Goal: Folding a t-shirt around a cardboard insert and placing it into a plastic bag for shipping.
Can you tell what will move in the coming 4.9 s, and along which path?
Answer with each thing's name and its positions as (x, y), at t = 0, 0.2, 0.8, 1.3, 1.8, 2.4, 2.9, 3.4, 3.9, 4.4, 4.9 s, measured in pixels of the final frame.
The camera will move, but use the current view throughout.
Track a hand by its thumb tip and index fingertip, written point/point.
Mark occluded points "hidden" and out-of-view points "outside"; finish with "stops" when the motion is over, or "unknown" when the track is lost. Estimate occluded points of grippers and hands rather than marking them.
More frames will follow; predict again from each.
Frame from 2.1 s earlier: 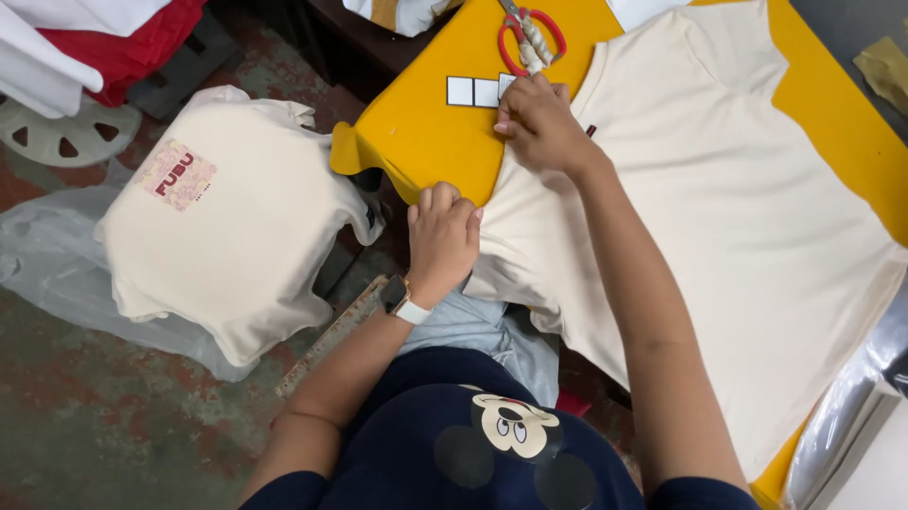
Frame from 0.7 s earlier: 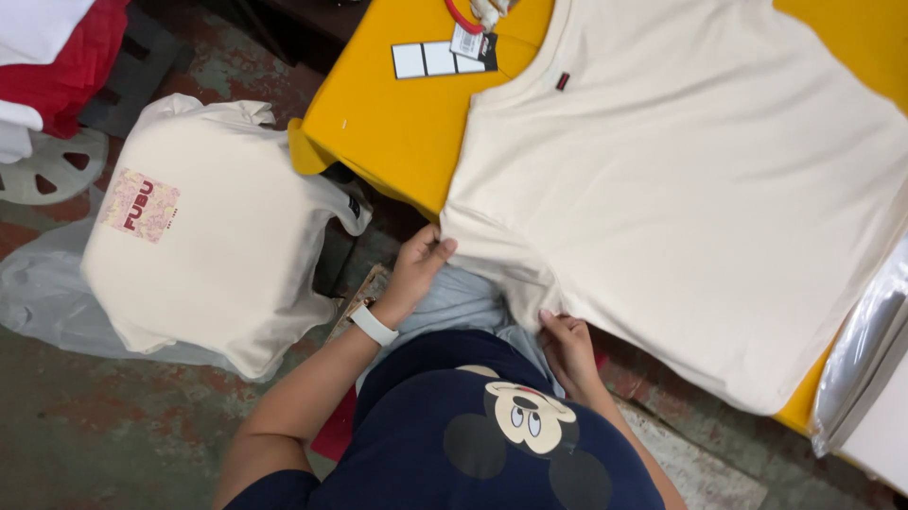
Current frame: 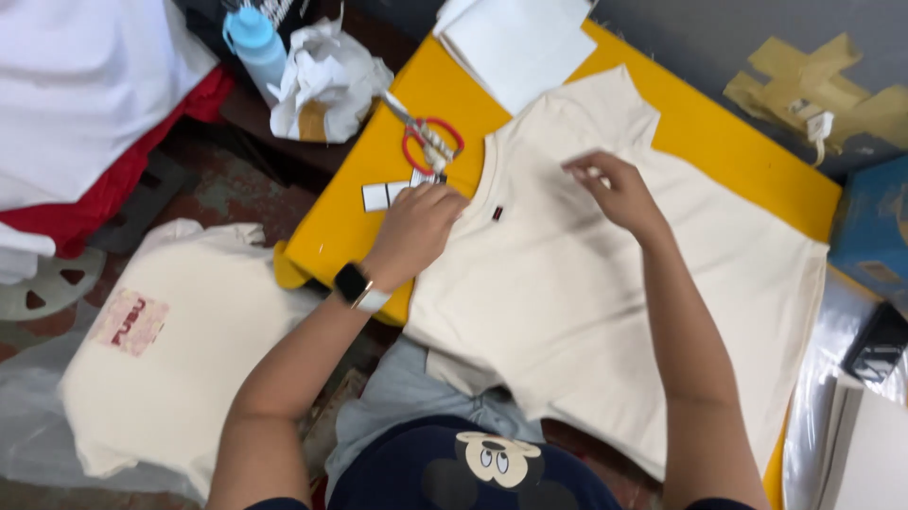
cream t-shirt: (617, 283) (602, 272) (601, 247) (598, 248) (605, 252) (603, 245) (600, 256) (599, 253) (595, 239) (583, 246) (619, 236)
left hand: (456, 213)/(464, 212) (490, 143)/(500, 134) (511, 134)/(501, 106) (494, 110)/(502, 107) (486, 128)/(521, 107) (532, 139)/(538, 103) (531, 139)/(538, 104) (531, 136)/(537, 101) (487, 119)/(498, 115) (480, 126)/(472, 121) (482, 132)/(473, 113)
right hand: (574, 175)/(566, 166) (538, 121)/(531, 102) (531, 95)/(527, 82) (535, 82)/(556, 61) (598, 69)/(621, 63) (705, 83)/(709, 93) (647, 129)/(661, 113) (627, 96)/(650, 88) (528, 117)/(517, 94) (526, 99)/(511, 85) (504, 97)/(507, 88)

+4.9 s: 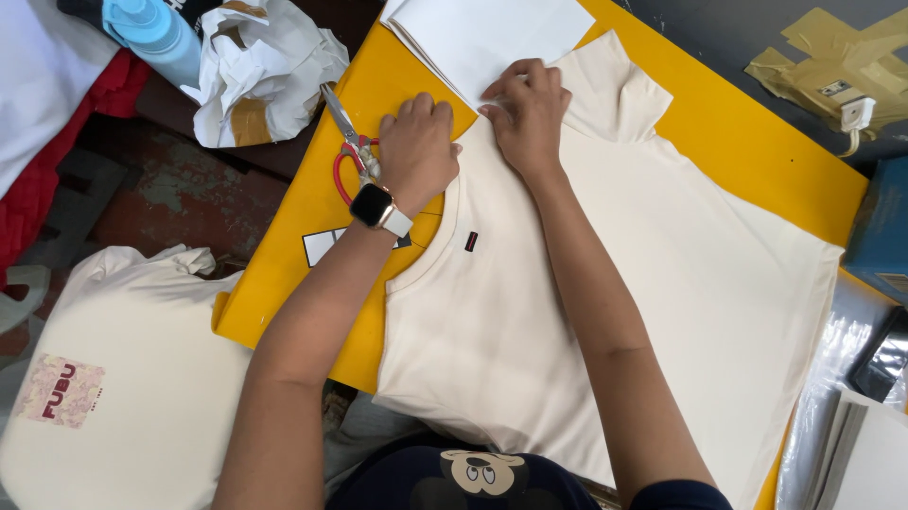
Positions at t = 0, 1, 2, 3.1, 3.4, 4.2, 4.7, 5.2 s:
cream t-shirt: (624, 283) (620, 291) (603, 337) (604, 350) (607, 342) (617, 348) (615, 310) (609, 333)
gray cardboard insert: (880, 465) (880, 465) (880, 465) (880, 465) (880, 465) (880, 465) (879, 487) (682, 325)
left hand: (457, 147)/(444, 126) (446, 144)/(432, 142) (344, 413)/(339, 417) (386, 419)/(391, 376) (401, 281)/(382, 267) (397, 385)/(410, 342) (475, 127)/(448, 110) (472, 214)/(471, 182)
right hand: (482, 106)/(486, 97) (451, 174)/(458, 138) (429, 267)/(403, 274) (471, 469)/(467, 426) (471, 502)/(472, 434) (632, 456)/(643, 416) (833, 509)/outside (662, 472)/(673, 455)

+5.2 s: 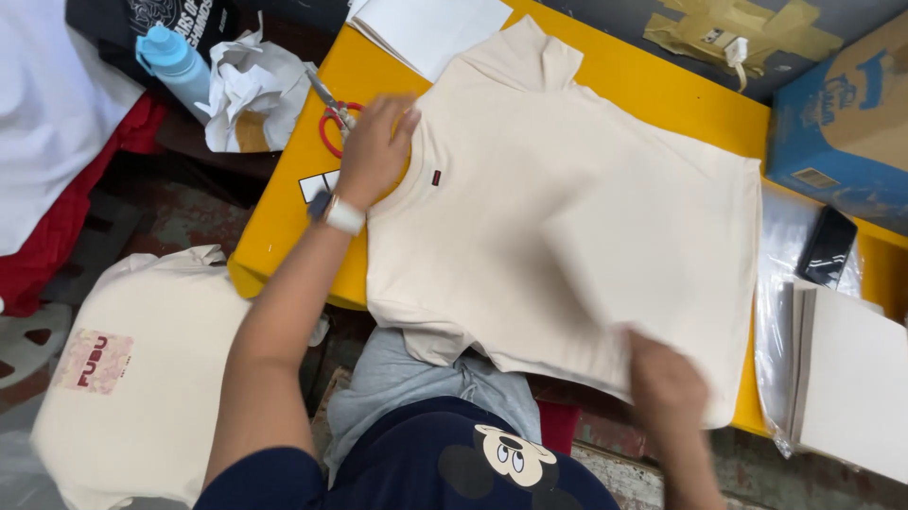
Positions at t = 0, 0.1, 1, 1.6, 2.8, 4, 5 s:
cream t-shirt: (546, 213) (567, 227) (567, 227) (549, 213) (568, 222) (582, 209) (582, 194)
gray cardboard insert: (636, 248) (510, 276) (456, 195) (448, 185) (460, 191) (498, 168) (498, 168)
left hand: (414, 112)/(414, 99) (433, 196)/(432, 195) (391, 180)/(396, 158) (392, 162)/(378, 162) (414, 373)/(431, 320) (456, 133)/(435, 144) (446, 137)/(438, 145)
right hand: (629, 353)/(637, 338) (539, 361)/(534, 339) (473, 152)/(485, 138) (428, 237)/(416, 186) (449, 257)/(425, 206) (644, 399)/(652, 377) (621, 215)/(636, 197)

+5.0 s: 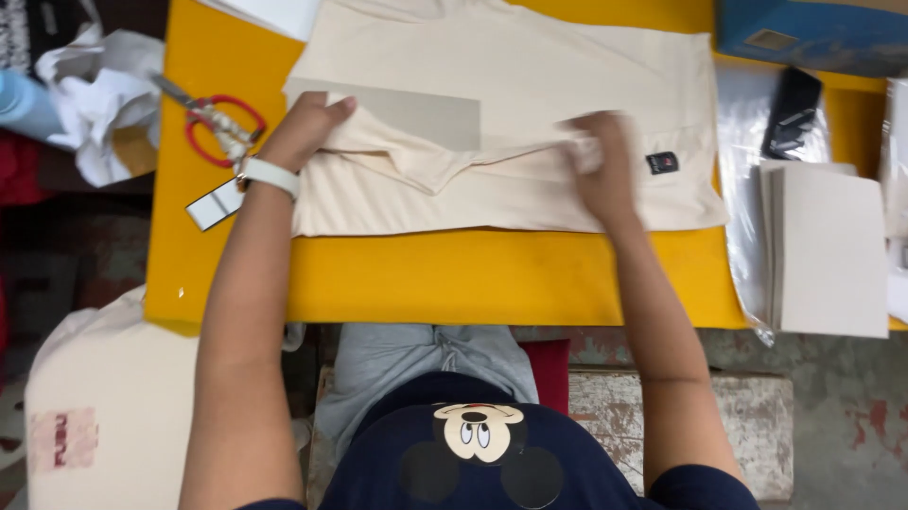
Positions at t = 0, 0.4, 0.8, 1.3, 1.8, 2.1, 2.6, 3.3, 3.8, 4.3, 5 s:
cream t-shirt: (518, 127) (517, 132) (512, 139) (505, 140) (508, 136) (511, 136) (486, 132) (492, 167) (507, 175) (493, 158) (496, 163)
left hand: (349, 98)/(345, 109) (362, 130)/(358, 128) (331, 102)/(335, 96) (286, 226)/(251, 210) (280, 220)/(244, 207) (346, 178)/(338, 142) (343, 169)/(323, 122) (336, 160)/(332, 127) (372, 134)/(373, 97) (409, 153)/(373, 101) (361, 143)/(374, 128)
right hand: (561, 145)/(573, 120) (422, 219)/(412, 209) (369, 167)/(329, 158) (371, 167)/(329, 161) (371, 167)/(331, 162) (368, 166)/(329, 158) outside (362, 273)/(374, 262) (370, 278)/(378, 263) (623, 106)/(609, 93) (553, 197)/(531, 193)

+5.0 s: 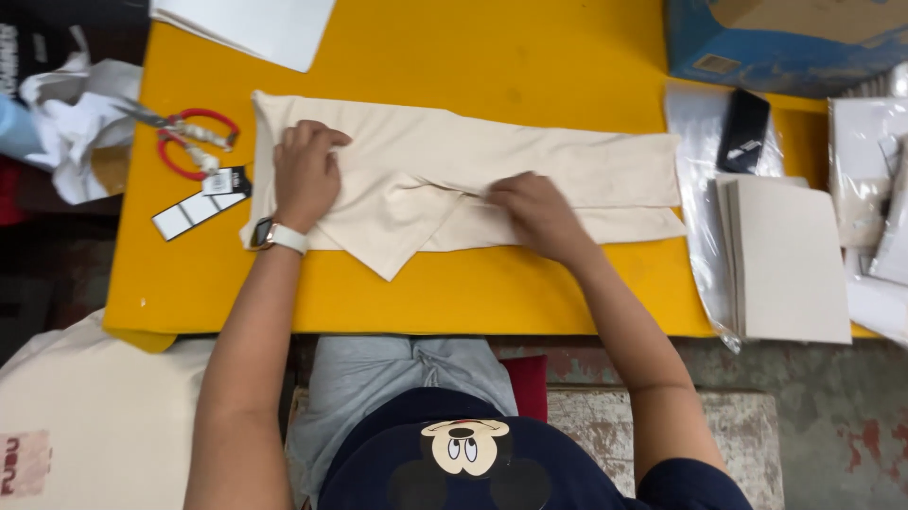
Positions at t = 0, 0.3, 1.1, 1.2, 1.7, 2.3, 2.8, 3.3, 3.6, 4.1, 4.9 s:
cream t-shirt: (465, 177) (466, 174) (463, 186) (468, 181) (473, 185) (474, 184) (473, 185) (472, 184) (471, 186) (450, 194) (464, 195)
left hand: (333, 158)/(346, 144) (341, 145)/(348, 149) (331, 166)/(336, 158) (313, 143)/(322, 130) (274, 97)/(265, 98) (280, 99)/(278, 97) (265, 93)/(266, 105) (272, 108)/(267, 104) (268, 103)/(270, 107) (247, 260)/(204, 235) (270, 216)/(292, 193)
right hand: (517, 206)/(495, 202) (434, 194)/(424, 195) (340, 168)/(337, 140) (316, 179)/(326, 153) (314, 185)/(320, 146) (307, 195)/(305, 147) (308, 192)/(304, 146) (306, 195)/(305, 152) (291, 189)/(281, 171) (285, 217)/(283, 176) (289, 239)/(275, 175)

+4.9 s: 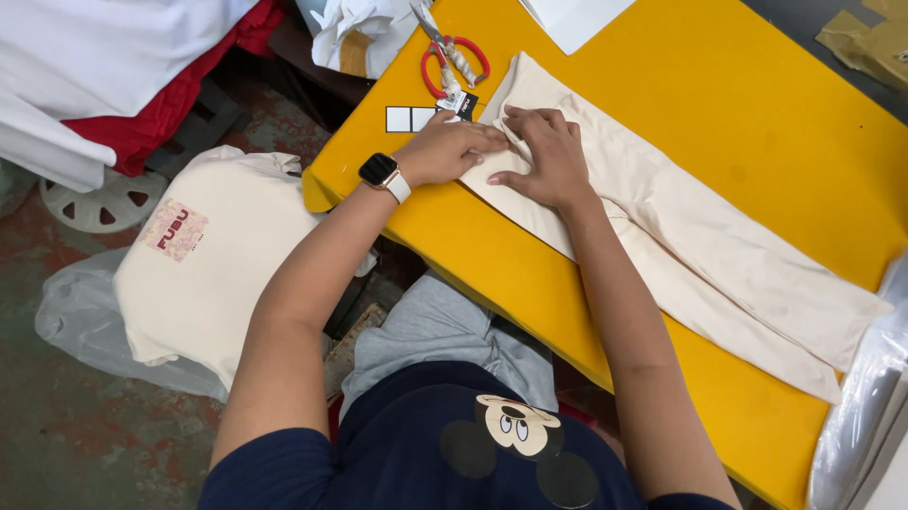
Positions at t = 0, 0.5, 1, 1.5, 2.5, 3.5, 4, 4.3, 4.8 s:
cream t-shirt: (660, 234) (662, 233) (676, 243) (671, 243) (629, 209) (633, 205) (627, 206) (625, 203) (616, 200)
left hand: (479, 156)/(506, 147) (468, 160)/(462, 146) (466, 159)/(500, 140) (512, 132)/(531, 106) (548, 139)/(552, 99) stops
right hand: (485, 183)/(504, 125) (486, 179)/(505, 128) (516, 147)/(524, 125) (505, 166)/(517, 151) (805, 329)/(812, 316) (831, 355)/(846, 346) (812, 376)/(842, 375) (833, 345)/(830, 336) (833, 277)/(832, 255)

